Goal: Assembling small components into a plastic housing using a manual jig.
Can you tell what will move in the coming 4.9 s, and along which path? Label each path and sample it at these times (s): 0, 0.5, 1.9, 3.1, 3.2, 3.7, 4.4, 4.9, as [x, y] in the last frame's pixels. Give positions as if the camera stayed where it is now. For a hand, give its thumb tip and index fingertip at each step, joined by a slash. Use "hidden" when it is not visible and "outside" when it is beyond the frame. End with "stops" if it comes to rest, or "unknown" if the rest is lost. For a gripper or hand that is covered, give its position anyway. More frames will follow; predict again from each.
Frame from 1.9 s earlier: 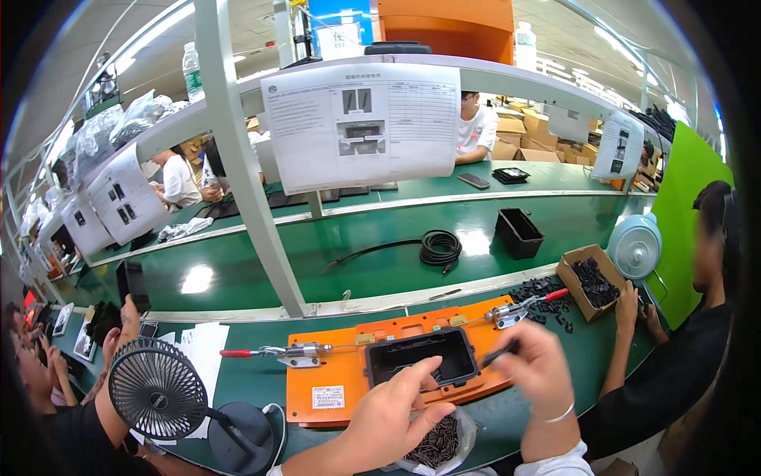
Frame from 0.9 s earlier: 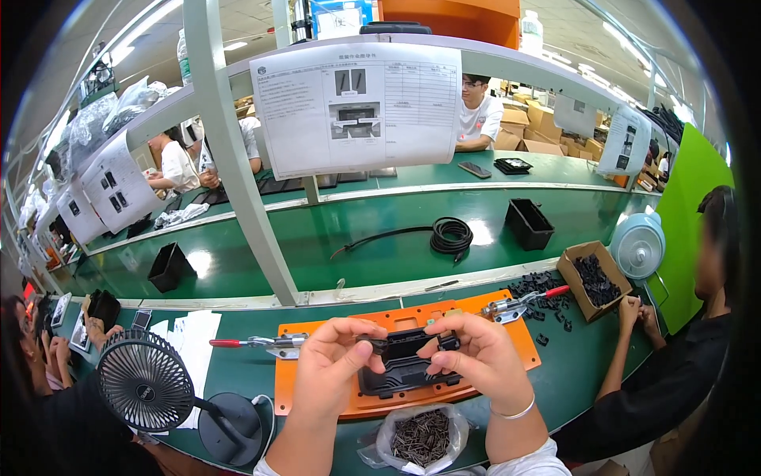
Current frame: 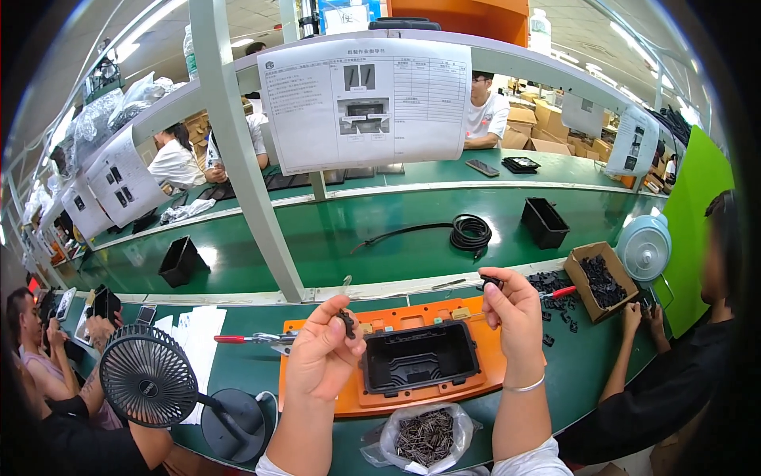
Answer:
small black latch clip: [346, 324] [333, 312] [380, 328] stops
small black latch clip: [490, 282] [469, 292] [445, 312] stops
small metal pin: hidden hidden hidden hidden hidden hidden [404, 373] [353, 329]
small metal pin: hidden hidden hidden hidden hidden hidden [412, 371] [470, 312]
left hand: [334, 320]/[338, 306] [325, 313]/[325, 296] [377, 319]/[376, 314] [433, 443]/[428, 440] [433, 442]/[428, 440] [427, 440]/[423, 438] [405, 377]/[403, 372] [350, 334]/[347, 328]
right hand: [488, 286]/[482, 273] [470, 288]/[474, 274] [448, 313]/[454, 301] [446, 315]/[454, 304] [446, 315]/[454, 304] [450, 317]/[458, 303] [416, 380]/[417, 370] [477, 314]/[479, 308]

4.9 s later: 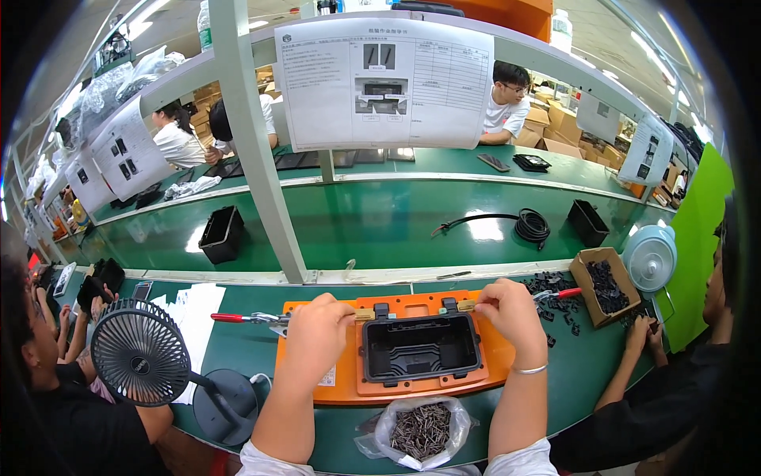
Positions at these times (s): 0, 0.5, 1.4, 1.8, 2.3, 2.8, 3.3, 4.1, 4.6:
red-handled toggle clamp: [546, 296] [546, 296] [536, 298] [541, 294] [534, 296] [525, 297] [496, 298] stops
red-handled toggle clamp: [262, 318] [262, 318] [262, 318] [262, 318] [262, 318] [262, 318] [262, 318] [304, 308] [264, 320]
left hand: [352, 319]/[349, 313] [358, 315]/[361, 313] [361, 320]/[366, 313] [358, 320]/[369, 316] [354, 322]/[367, 317] [360, 319]/[365, 316] [302, 302]/[293, 289] [316, 272]/[309, 291] [364, 342]/[353, 319]
right hand: [482, 307]/[484, 301] [479, 309]/[480, 298] [587, 277]/[583, 281] [599, 244]/[588, 255] [587, 238]/[584, 261] [543, 241]/[543, 263] [492, 275]/[500, 287] [493, 271]/[501, 287] [501, 281]/[507, 267]

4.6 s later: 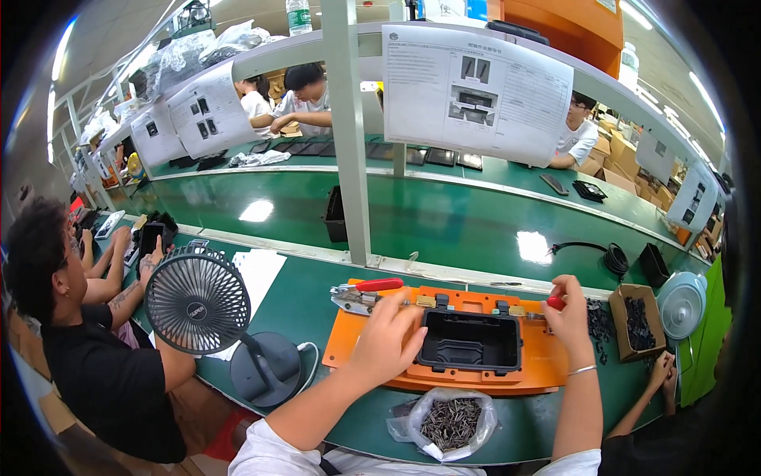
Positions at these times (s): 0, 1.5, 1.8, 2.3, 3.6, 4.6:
black plastic housing: [468, 342] [472, 336] [488, 330] [503, 367] [531, 242] [531, 242]
black plastic housing: [337, 214] [337, 214] [337, 214] [337, 214] [337, 214] [408, 207]
small black latch clip: [441, 301] [442, 293] [454, 279] hidden hidden hidden
small black latch clip: [502, 307] [512, 302] [528, 287] hidden hidden hidden
red-handled toggle clamp: [553, 306] [587, 319] stops
left hand: [420, 329]/[416, 305] [430, 317]/[419, 300] [438, 319]/[441, 285] [445, 336]/[460, 303] [450, 416]/[460, 362] [441, 406]/[459, 345]
right hand: [549, 298]/[557, 285] [522, 336]/[536, 330] [536, 328]/[549, 315] [550, 391]/[581, 393] [535, 250]/[539, 254] [425, 220]/[423, 215]

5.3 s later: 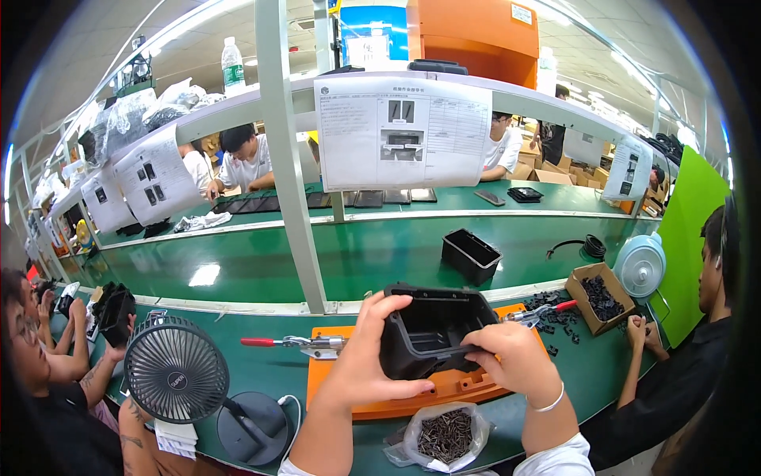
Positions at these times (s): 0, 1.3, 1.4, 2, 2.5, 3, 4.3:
black plastic housing: [438, 332] [441, 358] stops
small black latch clip: hidden hidden hidden [548, 330] [563, 322] [566, 328] [512, 340]
left hand: [430, 384]/[408, 299] [426, 415]/[425, 364] [428, 416]/[427, 365] [434, 421]/[434, 372] [440, 422]/[443, 374] [463, 407]/[468, 371] [401, 371]/[402, 360]
right hand: [472, 362]/[464, 341] [535, 336]/[550, 321] [533, 337]/[544, 324] [538, 338]/[550, 330] [556, 323]/[565, 321] [569, 317]/[559, 317] [507, 349]/[510, 330]

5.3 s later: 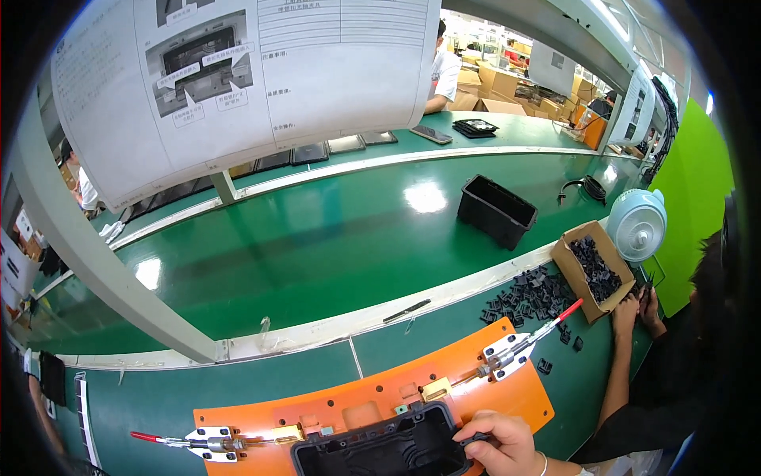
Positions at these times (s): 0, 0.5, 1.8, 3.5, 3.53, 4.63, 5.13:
small black latch clip: [476, 440] [472, 439] [462, 435] stops
right hand: [465, 443]/[458, 436] [469, 444]/[470, 401] [457, 444]/[456, 434] stops

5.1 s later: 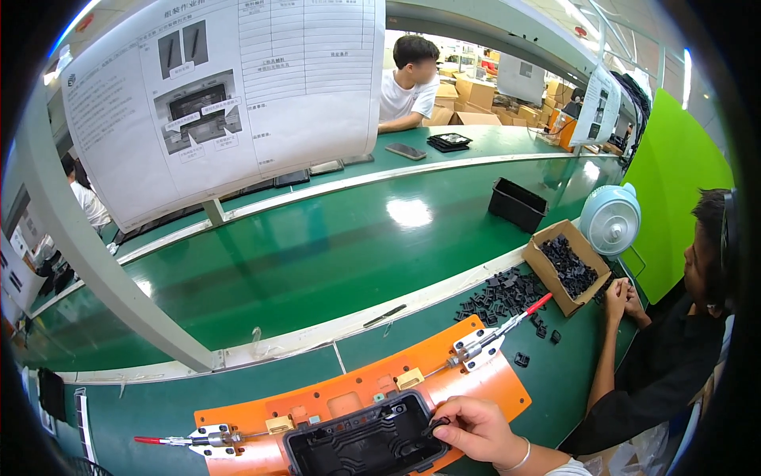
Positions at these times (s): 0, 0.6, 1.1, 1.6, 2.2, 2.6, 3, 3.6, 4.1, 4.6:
small black latch clip: hidden [268, 440] [281, 417] [282, 416] [291, 411] [297, 402] stops
small black latch clip: [438, 424] [411, 367] [390, 378] [384, 379] [389, 373] [385, 371] [384, 370] [381, 368] stops
left hand: outside [277, 452]/[263, 433] [292, 423]/[287, 412] [289, 421]/[282, 413] [292, 413]/[290, 408] [303, 402]/[302, 398] [300, 402]/[290, 395] [302, 403]/[303, 383] [299, 401]/[316, 365] [298, 400]/[316, 363]
right hand: [433, 433]/[433, 422] [408, 379]/[409, 367] [388, 380]/[390, 372] [385, 383]/[386, 373] [389, 374]/[386, 365] [387, 372]/[386, 362] [384, 373]/[385, 363] [382, 370]/[384, 360] stops

